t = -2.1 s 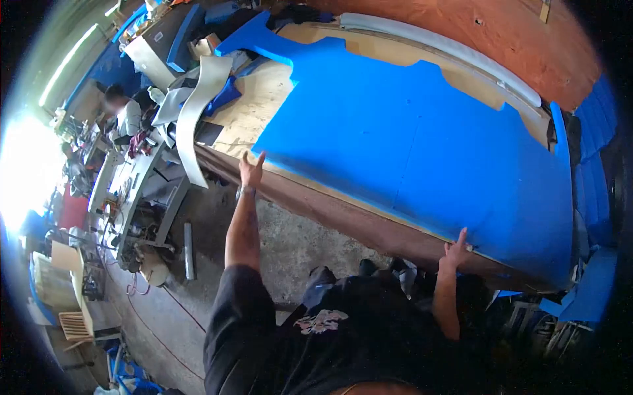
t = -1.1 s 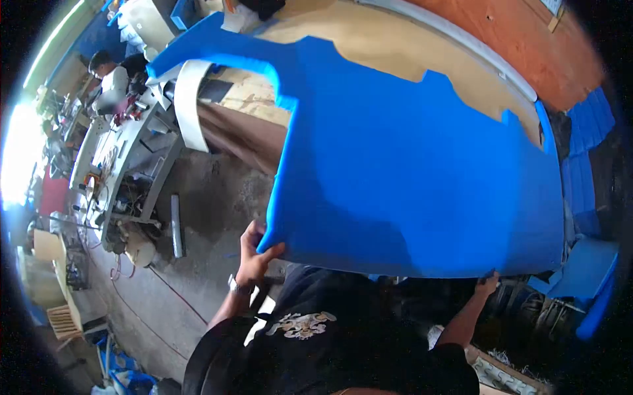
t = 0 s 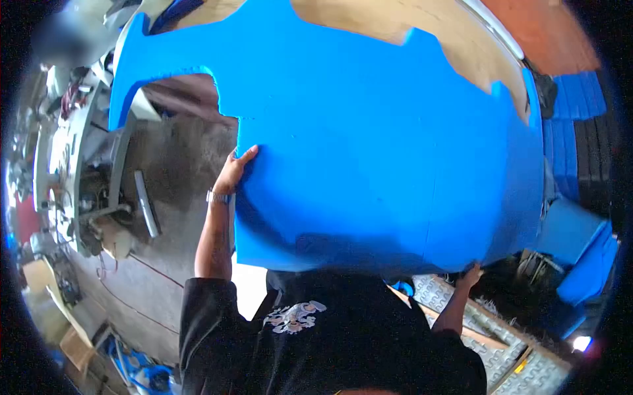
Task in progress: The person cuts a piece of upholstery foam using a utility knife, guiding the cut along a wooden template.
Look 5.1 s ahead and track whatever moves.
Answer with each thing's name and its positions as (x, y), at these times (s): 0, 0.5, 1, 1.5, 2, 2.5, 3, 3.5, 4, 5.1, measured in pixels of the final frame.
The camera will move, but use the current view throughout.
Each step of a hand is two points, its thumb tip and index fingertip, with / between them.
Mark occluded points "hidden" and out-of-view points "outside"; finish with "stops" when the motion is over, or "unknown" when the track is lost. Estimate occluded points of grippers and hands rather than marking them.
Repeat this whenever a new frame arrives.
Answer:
large blue foam sheet: (371, 133) (322, 142) (307, 137) (309, 138) (313, 139) (314, 138) (319, 135) (328, 133) (327, 136) hidden
long knife with white handle: hidden (369, 125) (202, 130) (216, 134) (213, 132) (212, 133) (229, 133) (228, 137) (232, 137) (243, 136)
left hand: (257, 147)/(259, 146) (242, 156)/(252, 157) (241, 158)/(249, 160) (244, 158)/(250, 159) (246, 159)/(252, 159) (246, 160)/(252, 159) (235, 126)/(243, 125) (241, 120)/(243, 124) (238, 121)/(242, 126) unknown
right hand: (478, 262)/(473, 263) (394, 147)/(391, 124) (205, 123)/(205, 117) (220, 125)/(224, 119) (215, 124)/(220, 117) (213, 129)/(215, 121) (232, 129)/(235, 122) (231, 134)/(233, 128) (239, 134)/(234, 128) (253, 130)/(254, 126)

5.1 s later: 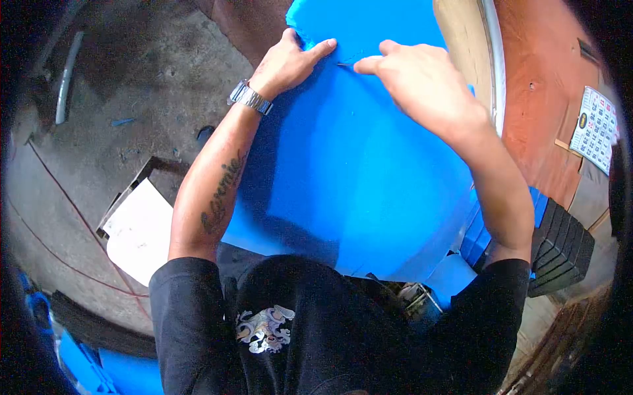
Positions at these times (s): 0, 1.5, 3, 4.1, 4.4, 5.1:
large blue foam sheet: hidden (368, 110) (378, 112) (361, 123) (360, 125) (370, 129)
long knife with white handle: (349, 66) (390, 54) (397, 46) (414, 65) (413, 67) (391, 66)
right hand: (384, 78)/(379, 71) (426, 63)/(418, 57) (409, 49)/(405, 47) (442, 74)/(434, 67) (437, 76)/(429, 69) (410, 75)/(397, 65)

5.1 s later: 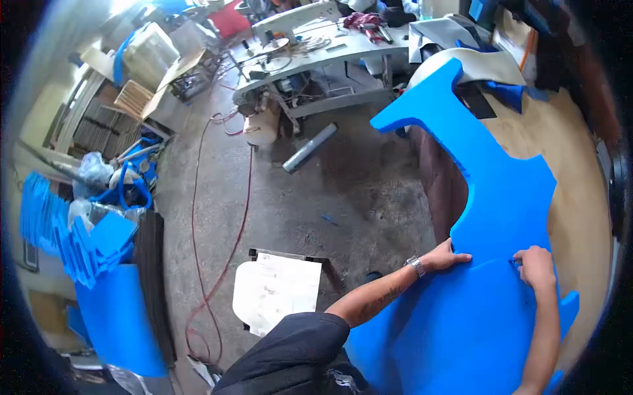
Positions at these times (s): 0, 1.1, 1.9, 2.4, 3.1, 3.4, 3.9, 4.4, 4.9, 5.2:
long knife with white handle: (515, 260) (523, 261) (521, 267) (520, 271) (517, 277) (518, 277) (518, 277) (527, 280) stops
left hand: (470, 258)/(465, 235) (468, 259)/(463, 251) (467, 260)/(463, 252) (466, 263)/(460, 250) (468, 269)/(460, 239) (468, 270)/(460, 238) (470, 263)/(459, 240) (469, 263)/(459, 243) (467, 263)/(458, 243) (472, 263)/(464, 238)
right hand: (524, 266)/(519, 259) (537, 269)/(528, 260) (527, 275)/(524, 267) (522, 280)/(521, 278) (521, 285)/(521, 275) (520, 288)/(520, 276) (520, 286)/(520, 275) (531, 291)/(532, 279) (526, 288)/(527, 279) (528, 284)/(529, 277)

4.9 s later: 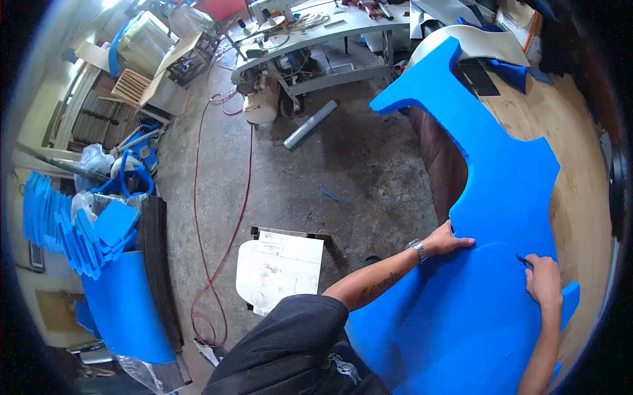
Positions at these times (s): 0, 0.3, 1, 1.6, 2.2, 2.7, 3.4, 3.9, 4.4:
long knife with white handle: (525, 262) (527, 261) (525, 264) (536, 278) (525, 278) (523, 283) (539, 307) (540, 314) (541, 319)
left hand: (470, 241)/(461, 221) (474, 242)/(466, 216) (471, 242)/(463, 234) (471, 243)/(463, 235) (469, 242)/(460, 233) (469, 240)/(460, 232) (471, 243)/(461, 234) (468, 241)/(458, 231) (466, 239)/(457, 228)
right hand: (529, 272)/(531, 262) (531, 267)/(532, 261) (531, 272)/(528, 263) (541, 287)/(539, 279) (530, 291)/(526, 278) (526, 293)/(526, 285) (539, 319)/(538, 313) (541, 324)/(541, 316) (543, 328)/(543, 320)

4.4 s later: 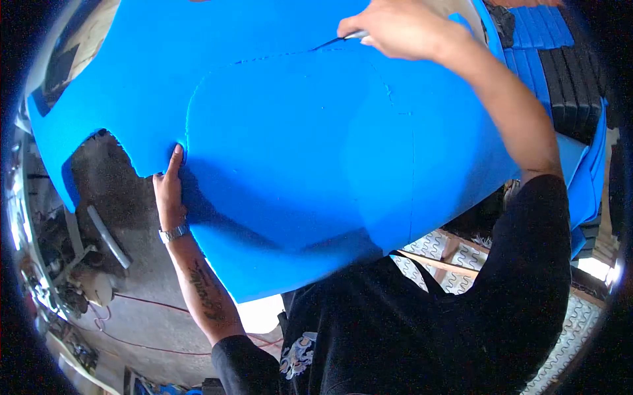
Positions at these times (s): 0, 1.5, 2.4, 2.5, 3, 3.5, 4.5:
large blue foam sheet: (265, 123) (268, 118) (270, 116) (270, 116) (272, 113) (273, 115) (277, 112)
long knife with white handle: (345, 38) (327, 39) (357, 25) (345, 34) (355, 33) (360, 35) (387, 44)
right hand: (366, 37)/(351, 33) (339, 36)/(324, 36) (375, 26)/(363, 26) (357, 33)/(344, 33) (366, 35)/(356, 32) (377, 38)/(368, 36) (403, 48)/(397, 50)

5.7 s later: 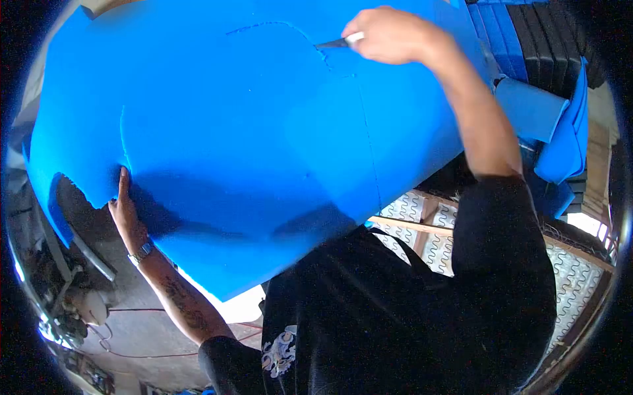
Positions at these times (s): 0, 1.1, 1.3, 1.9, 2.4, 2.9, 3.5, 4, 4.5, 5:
long knife with white handle: (344, 41) (343, 60) (379, 58) (380, 69) (383, 75) (351, 80) (374, 79) (392, 77) (352, 75) (367, 75)
left hand: (123, 172)/(122, 170) (121, 172)/(124, 169) (125, 176)/(131, 179) (124, 173)/(130, 176) (123, 173)/(133, 179) (122, 169)/(130, 180) (122, 173)/(130, 175) (122, 172)/(129, 172) (125, 172)/(131, 183) (123, 172)/(130, 174)
right hand: (358, 44)/(354, 44) (361, 64)/(361, 65) (397, 67)/(398, 71) (400, 73)/(393, 80) (400, 80)/(388, 73) (366, 87)/(349, 78) (398, 86)/(372, 80) (436, 84)/(403, 76) (377, 78)/(354, 75) (394, 79)/(373, 74)

